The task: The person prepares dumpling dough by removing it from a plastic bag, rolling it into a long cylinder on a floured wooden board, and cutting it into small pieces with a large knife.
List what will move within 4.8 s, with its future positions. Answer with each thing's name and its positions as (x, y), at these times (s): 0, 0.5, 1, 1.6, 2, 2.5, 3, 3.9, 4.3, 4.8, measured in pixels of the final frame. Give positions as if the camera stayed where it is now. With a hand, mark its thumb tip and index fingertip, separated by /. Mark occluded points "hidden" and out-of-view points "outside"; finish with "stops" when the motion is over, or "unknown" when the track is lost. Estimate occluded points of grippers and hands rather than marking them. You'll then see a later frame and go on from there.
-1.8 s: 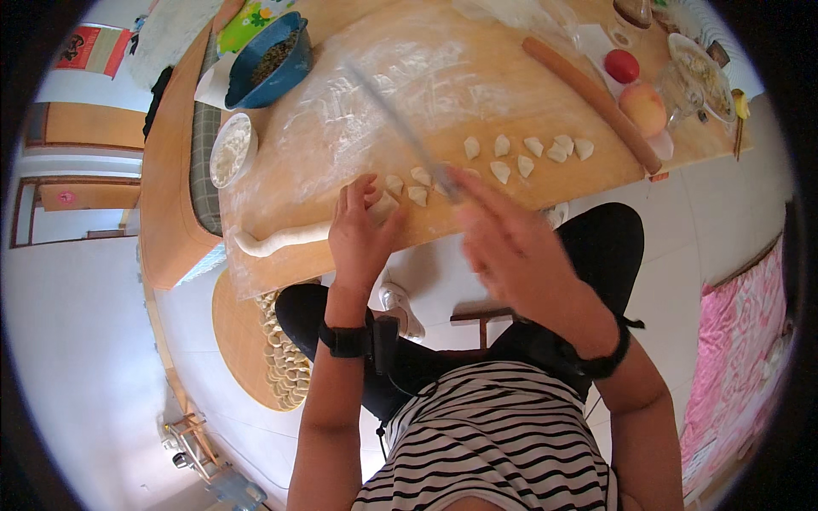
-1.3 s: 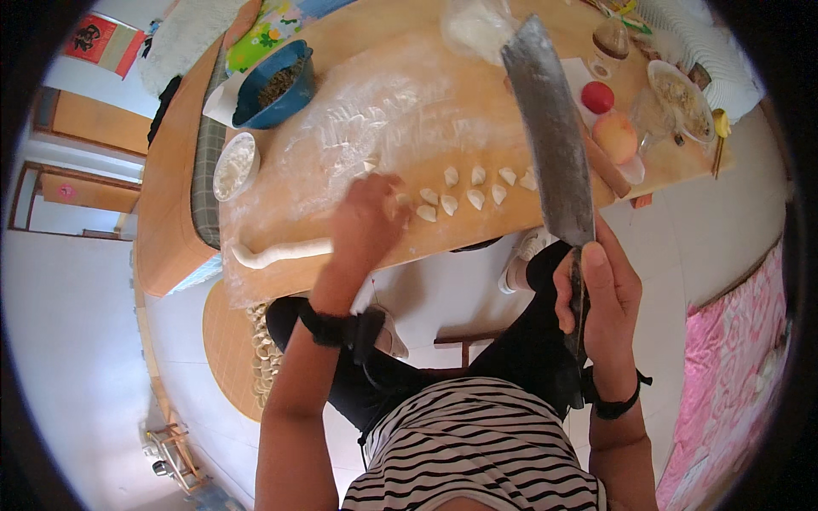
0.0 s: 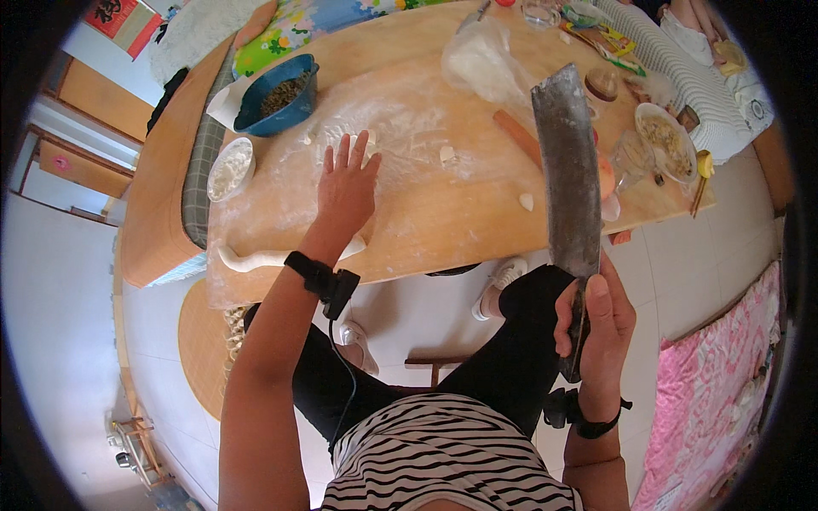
large cleaver with black handle: (571, 198) (587, 200) (557, 195) (558, 196) (502, 199) (480, 141) stops
long dough rope: (289, 258) (289, 258) (289, 258) (289, 258) (298, 259) (378, 240) (363, 253) (337, 231) (331, 240) (319, 258)
batch of small dough pieces: (362, 151) (363, 169) (332, 171) (328, 165) stops
left hand: (375, 182)/(380, 158) (501, 202)/(509, 184) (322, 178)/(311, 153) (365, 208)/(354, 194) (379, 247)/(372, 233) (404, 251)/(377, 211) (389, 287)/(359, 245) (301, 239)/(273, 218) (294, 249)/(268, 227) (356, 296)/(328, 251)
right hand: (599, 274)/(586, 239) (617, 283)/(599, 245) (592, 275)/(573, 241) (590, 276)/(573, 240) (516, 261)/(515, 222) (511, 187)/(495, 165) (385, 275)/(390, 230) (417, 224)/(420, 183) (419, 214)/(419, 176) (355, 297)/(343, 253)

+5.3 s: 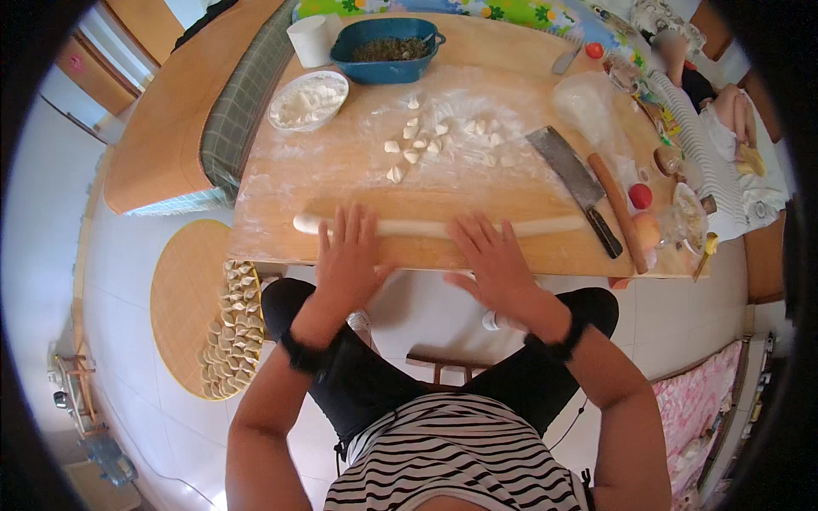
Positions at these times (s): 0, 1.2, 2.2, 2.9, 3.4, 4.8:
long dough rope: (437, 230) (438, 254) (441, 230) (453, 248) (459, 264) (468, 227)
left hand: (397, 256)/(368, 208) (349, 260)/(323, 220) (435, 254)/(405, 202) (395, 288)/(373, 235) (369, 262)/(352, 222) (536, 267)/(533, 211)
right hand: (450, 277)/(455, 226) (506, 285)/(517, 238) (459, 266)/(468, 218) (530, 285)/(543, 242) (538, 307)/(550, 264) (536, 251)/(553, 210)

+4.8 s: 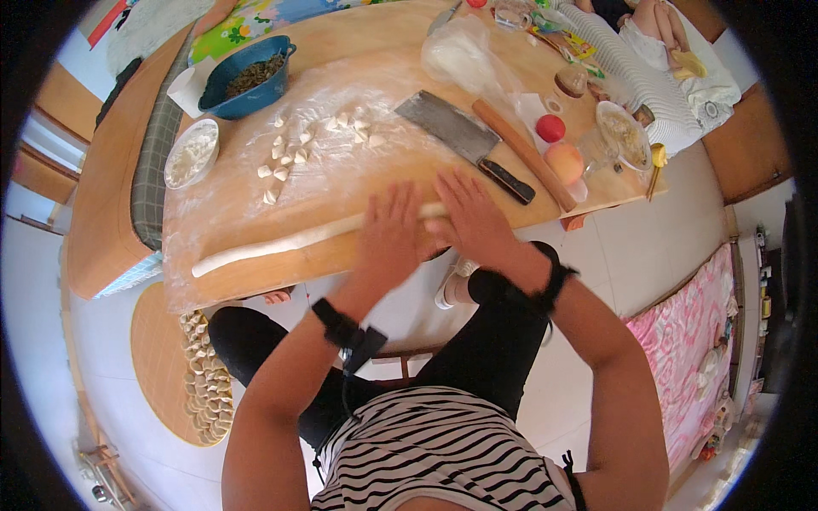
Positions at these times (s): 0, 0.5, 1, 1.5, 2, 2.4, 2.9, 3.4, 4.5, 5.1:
long dough rope: (343, 226) (331, 231) (348, 238) (329, 248) (308, 243) (293, 230) (291, 223) (286, 216) (286, 220) (295, 215)
left hand: (441, 241)/(418, 186) (411, 253)/(392, 203) (358, 274)/(338, 227) (346, 286)/(312, 238) (332, 290)/(296, 243) (282, 253)/(248, 219) (242, 246)/(214, 220) (218, 238)/(195, 218) (201, 242)/(181, 227) (275, 245)/(251, 209)
right hand: (435, 224)/(440, 177) (444, 248)/(450, 200) (449, 276)/(459, 222) (417, 264)/(423, 208) (304, 295)/(299, 240) (305, 255)/(299, 211) (324, 236)/(319, 192) (348, 214)/(346, 169) (382, 210)/(377, 170) (380, 219)/(378, 178)

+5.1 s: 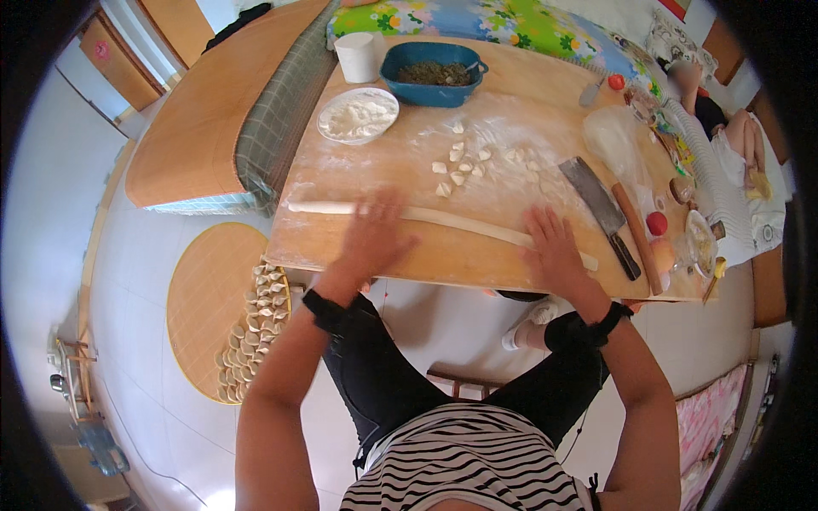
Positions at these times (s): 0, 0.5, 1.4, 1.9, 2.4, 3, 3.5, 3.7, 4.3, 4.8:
large cleaver with black handle: (597, 202) (597, 202) (597, 202) (592, 201) (614, 262) (607, 279) (602, 248) (600, 262) (584, 236) (591, 271)
long dough rope: (446, 218) (458, 216) (474, 235) (481, 242) (507, 249) (525, 252) (518, 250) (509, 248) stops
left hand: (414, 238)/(402, 195) (436, 216)/(410, 179) (405, 226)/(388, 193) (478, 271)/(476, 230) (563, 273)/(566, 256) (562, 273)/(568, 260) (556, 263)/(558, 248) (548, 259)/(551, 247) (548, 258)/(550, 245) (542, 275)/(553, 261)
right hand: (521, 252)/(529, 215) (533, 243)/(543, 206) (558, 255)/(575, 221) (606, 250)/(610, 219) (633, 310)/(616, 292) (625, 333)/(610, 317) (621, 311)/(609, 291) (621, 322)/(606, 303) (602, 284)/(593, 265) (610, 329)/(593, 316)

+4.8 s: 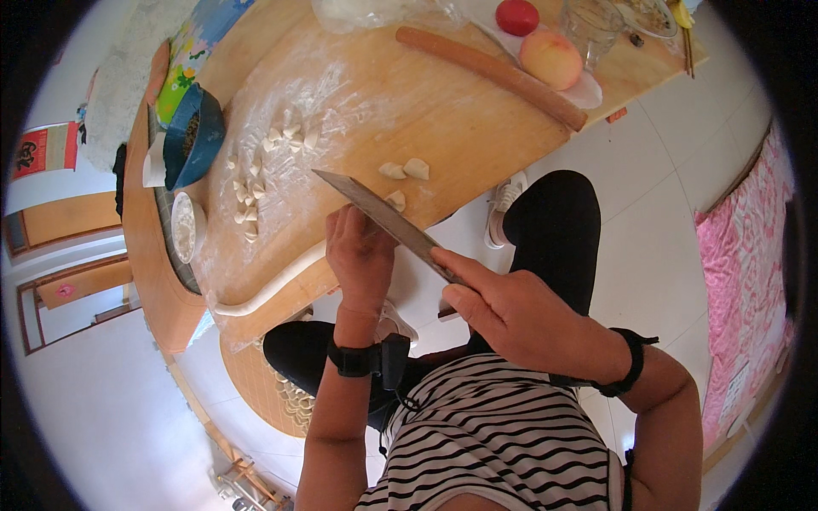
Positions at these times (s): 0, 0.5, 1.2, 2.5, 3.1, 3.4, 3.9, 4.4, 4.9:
large cleaver with black handle: (387, 218) (355, 188) (337, 198) (329, 232) (309, 211) (337, 216) (351, 209) (356, 202) (350, 183)
long dough rope: (307, 259) (294, 265) (290, 269) (275, 281) (271, 287) stops
left hand: (384, 229)/(376, 212) (362, 213)/(352, 197) (359, 212)/(348, 203) (341, 229)/(331, 218) (340, 230)/(330, 221) (339, 226)/(334, 219) (344, 222)/(338, 221) (340, 215)/(337, 215) (348, 186)/(345, 177)
right hand: (451, 294)/(447, 261) (413, 256)/(408, 217) (385, 240)/(384, 216) (394, 290)/(387, 252) (364, 257)/(363, 231) (413, 285)/(409, 249) (429, 284)/(421, 249) (437, 281)/(427, 244) (443, 275)/(432, 241)

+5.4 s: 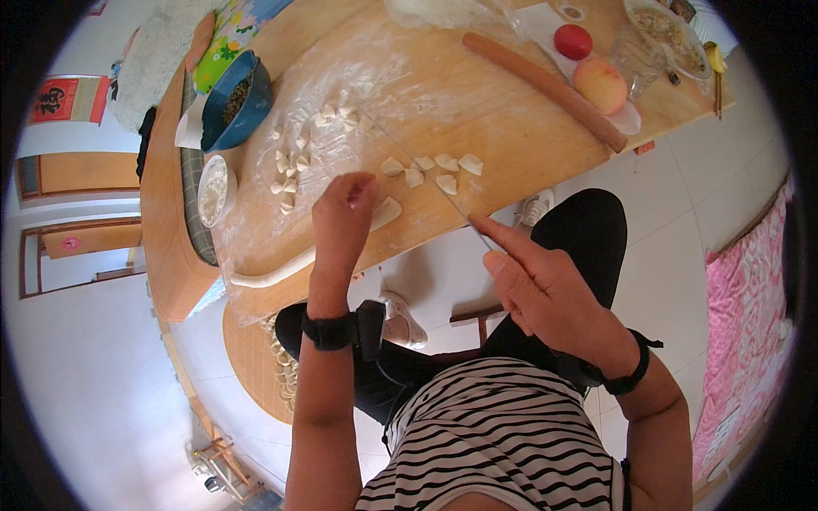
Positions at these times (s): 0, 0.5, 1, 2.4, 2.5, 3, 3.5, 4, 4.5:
large cleaver with black handle: (424, 172) (418, 199) (408, 191) (361, 221) (361, 221) (338, 218) (359, 244) (337, 220) (332, 220)
long dough rope: (308, 255) (312, 254) (312, 254) (294, 262) (294, 262) (288, 268) (278, 274) (269, 273) (269, 271)
left hand: (371, 185)/(366, 177) (391, 216)/(385, 209) (386, 215)/(380, 207) (360, 216)/(354, 208) (360, 216)/(355, 208) (356, 232)/(350, 224) (367, 243)/(362, 229) (350, 231)/(344, 220) (352, 232)/(346, 223)
right hand: (490, 261)/(476, 229) (465, 279)/(459, 247) (468, 280)/(459, 252) (408, 283)/(411, 254) (408, 281)/(410, 253) (391, 281)/(390, 248) (400, 310)/(409, 277) (381, 290)/(390, 262) (367, 272)/(377, 246)

